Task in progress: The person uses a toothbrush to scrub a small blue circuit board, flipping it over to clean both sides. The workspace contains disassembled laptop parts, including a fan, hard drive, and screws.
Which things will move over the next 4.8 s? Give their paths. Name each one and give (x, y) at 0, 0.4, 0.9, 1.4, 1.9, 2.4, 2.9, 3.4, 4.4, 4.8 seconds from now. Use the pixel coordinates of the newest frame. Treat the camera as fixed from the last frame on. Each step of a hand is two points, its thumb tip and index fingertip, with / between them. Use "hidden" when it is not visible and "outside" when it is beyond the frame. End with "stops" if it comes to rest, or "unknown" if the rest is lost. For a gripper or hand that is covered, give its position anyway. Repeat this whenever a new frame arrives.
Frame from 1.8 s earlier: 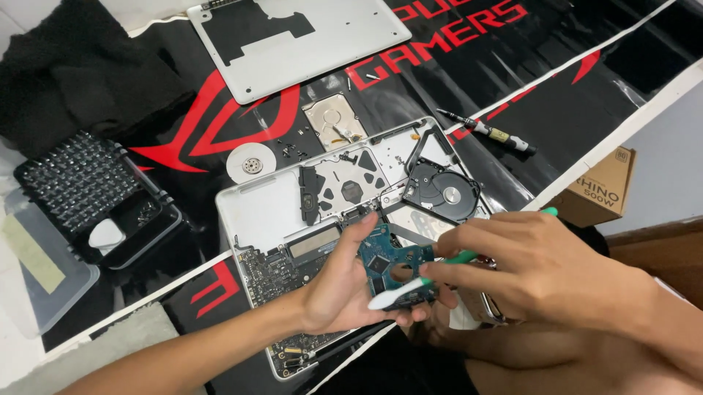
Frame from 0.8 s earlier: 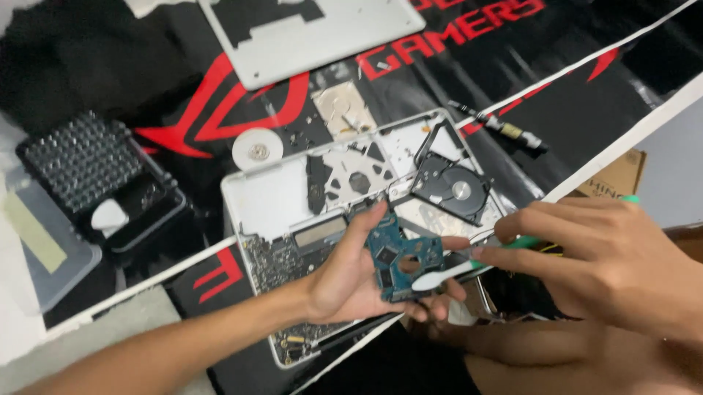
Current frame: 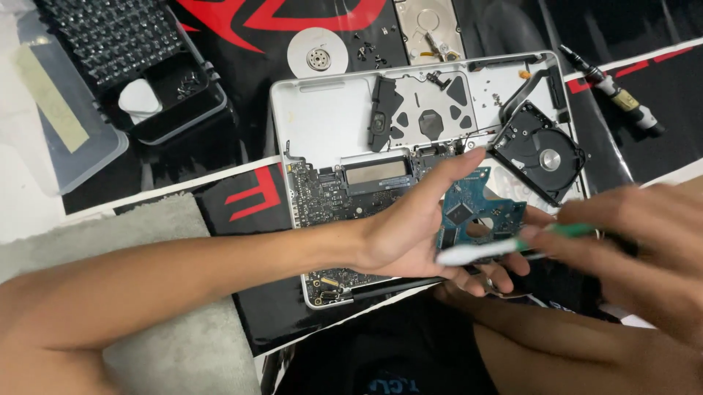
green and white toothbrush: (552, 234) (556, 205) (602, 205) (580, 246) (576, 247) (619, 261) (547, 252) (532, 254) (549, 243) (577, 193)
left hand: (474, 151)/(543, 237) (475, 152)/(547, 233) (473, 149)/(550, 222) (477, 150)/(557, 226) (478, 148)/(555, 221) (475, 145)/(562, 226) (475, 144)/(562, 232) (470, 141)/(557, 230) (476, 152)/(544, 257) (477, 148)/(555, 239)
right hand: (523, 327)/(523, 231) (618, 201)/(554, 189) (637, 222)/(603, 192) (624, 243)/(572, 230) (622, 242)/(565, 234) (643, 273)/(618, 239) (584, 260)/(551, 241) (543, 328)/(536, 254) (611, 258)/(561, 240) (609, 219)/(594, 189)

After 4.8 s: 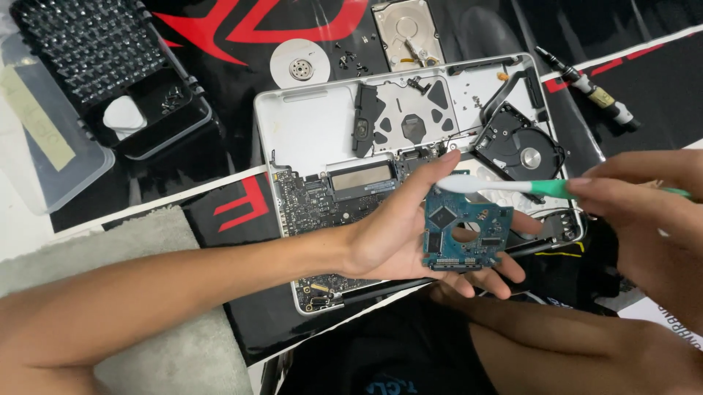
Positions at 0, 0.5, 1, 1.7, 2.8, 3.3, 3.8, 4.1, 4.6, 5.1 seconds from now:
green and white toothbrush: (555, 189) (550, 202) (553, 215) (549, 206) (574, 237) (549, 245) (584, 243) (588, 239) (571, 212) (568, 231)
left hand: (456, 149)/(536, 234) (462, 156)/(538, 236) (465, 151)/(545, 231) (467, 149)/(545, 232) (459, 155)/(540, 233) (456, 150)/(541, 236) (458, 153)/(539, 237) (461, 155)/(538, 238) (460, 160)/(540, 244) (470, 162)/(544, 236)
right hand: (586, 213)/(570, 185) (583, 229)/(565, 196) (629, 212)/(582, 216) (613, 212)/(571, 197) (619, 252)/(585, 226) (618, 234)/(553, 229) (625, 256)/(599, 230) (629, 233)/(597, 226) (630, 232)/(590, 201) (604, 227)/(572, 214)

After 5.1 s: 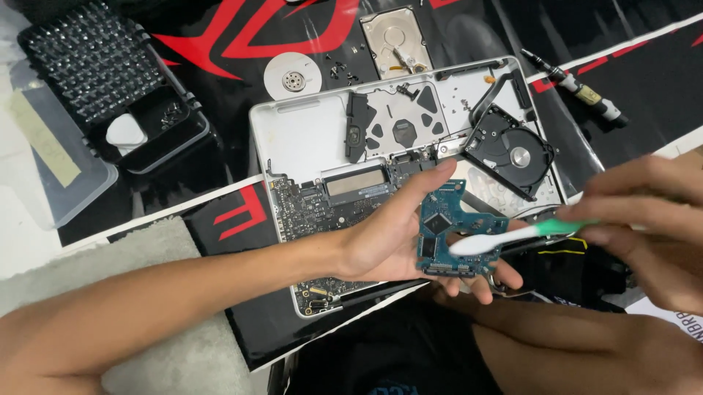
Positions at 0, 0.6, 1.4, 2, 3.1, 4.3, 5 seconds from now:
green and white toothbrush: (552, 227) (579, 313) (577, 183) (511, 215) (552, 181) (546, 219) (561, 218)
small blue circuit board: (458, 234) (513, 247) (465, 204) (463, 206) (466, 210) (465, 235) (460, 227)
left hand: (451, 165)/(529, 233) (532, 300)/(542, 202) (447, 259)/(493, 165) (442, 260)/(483, 158) (445, 264)/(485, 166) (443, 268)/(505, 207) (456, 232)/(466, 221)
right hand: (587, 223)/(555, 211) (586, 286)/(568, 259) (597, 193)/(567, 158) (555, 210)/(503, 196) (573, 186)/(547, 162) (534, 233)/(526, 189) unknown

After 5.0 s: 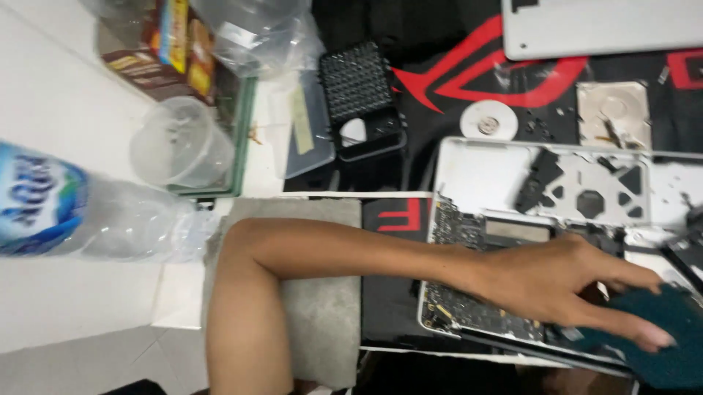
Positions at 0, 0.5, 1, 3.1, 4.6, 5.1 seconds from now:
small blue circuit board: (648, 329) (645, 342) (644, 345) (687, 317) hidden (524, 254)
left hand: (642, 331)/(658, 326) (667, 341)/(660, 335) (665, 341)/(656, 340) (662, 298)/(687, 269) unknown

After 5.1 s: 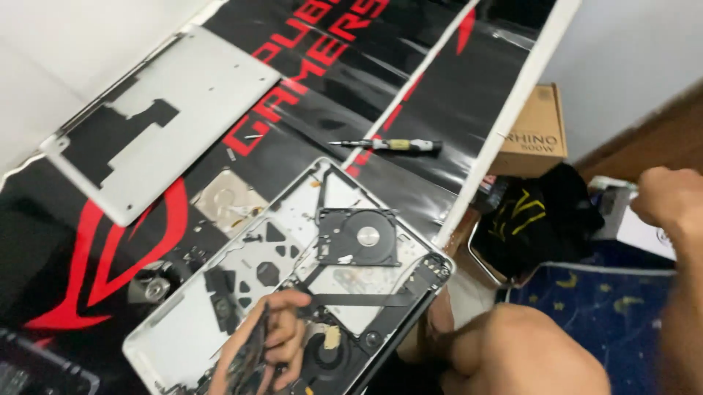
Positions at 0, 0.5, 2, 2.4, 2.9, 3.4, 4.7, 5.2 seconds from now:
green and white toothbrush: (622, 185) (372, 242) (348, 286) (343, 273) (351, 270) (336, 299) (375, 267) (358, 298)
small blue circuit board: (253, 351) (252, 361) (284, 386) (293, 385) (282, 378) (267, 362) (251, 349) (256, 355)
left hand: (264, 321)/(303, 300) outside/(287, 318) outside/(299, 366) outside/(315, 350) outside/(310, 362) outside/(305, 310) (293, 390)/(269, 300) outside/(274, 307)
right hand: (643, 204)/(650, 196) (391, 233)/(363, 225) (334, 330)/(358, 289) (328, 319)/(351, 278) (342, 338)/(332, 284) (285, 330)/(303, 316) (370, 275)/(372, 265) (349, 309)/(355, 288)

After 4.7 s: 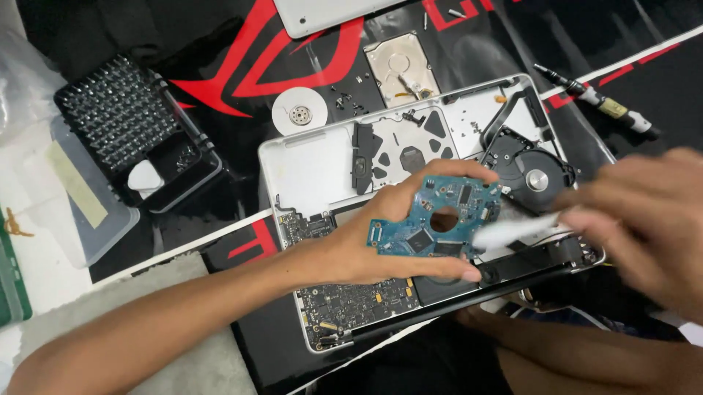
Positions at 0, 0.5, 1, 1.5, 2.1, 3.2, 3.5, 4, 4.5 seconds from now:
green and white toothbrush: (566, 217) (533, 237) (478, 223) (475, 223) (605, 185) (574, 226) (584, 220) (581, 211) (578, 220)
small blue circuit board: (442, 221) (437, 229) (428, 225) (426, 230) (437, 231) (442, 228) (445, 238) (443, 238) (442, 232)
left hand: (473, 282)/(496, 183) (466, 286)/(489, 193) (465, 284)/(485, 186) (465, 287)/(488, 189) (463, 290)/(497, 192) (469, 284)/(508, 195) (463, 289)/(508, 207) (463, 288)/(479, 277) (462, 287)/(485, 269)
right hand: (561, 222)/(553, 214) (521, 242)/(528, 226) (460, 237)/(492, 201) (456, 240)/(476, 214) (577, 193)/(570, 191) (573, 235)/(579, 200) (587, 225)/(590, 196) (582, 205)/(579, 188) (571, 220)/(570, 202)

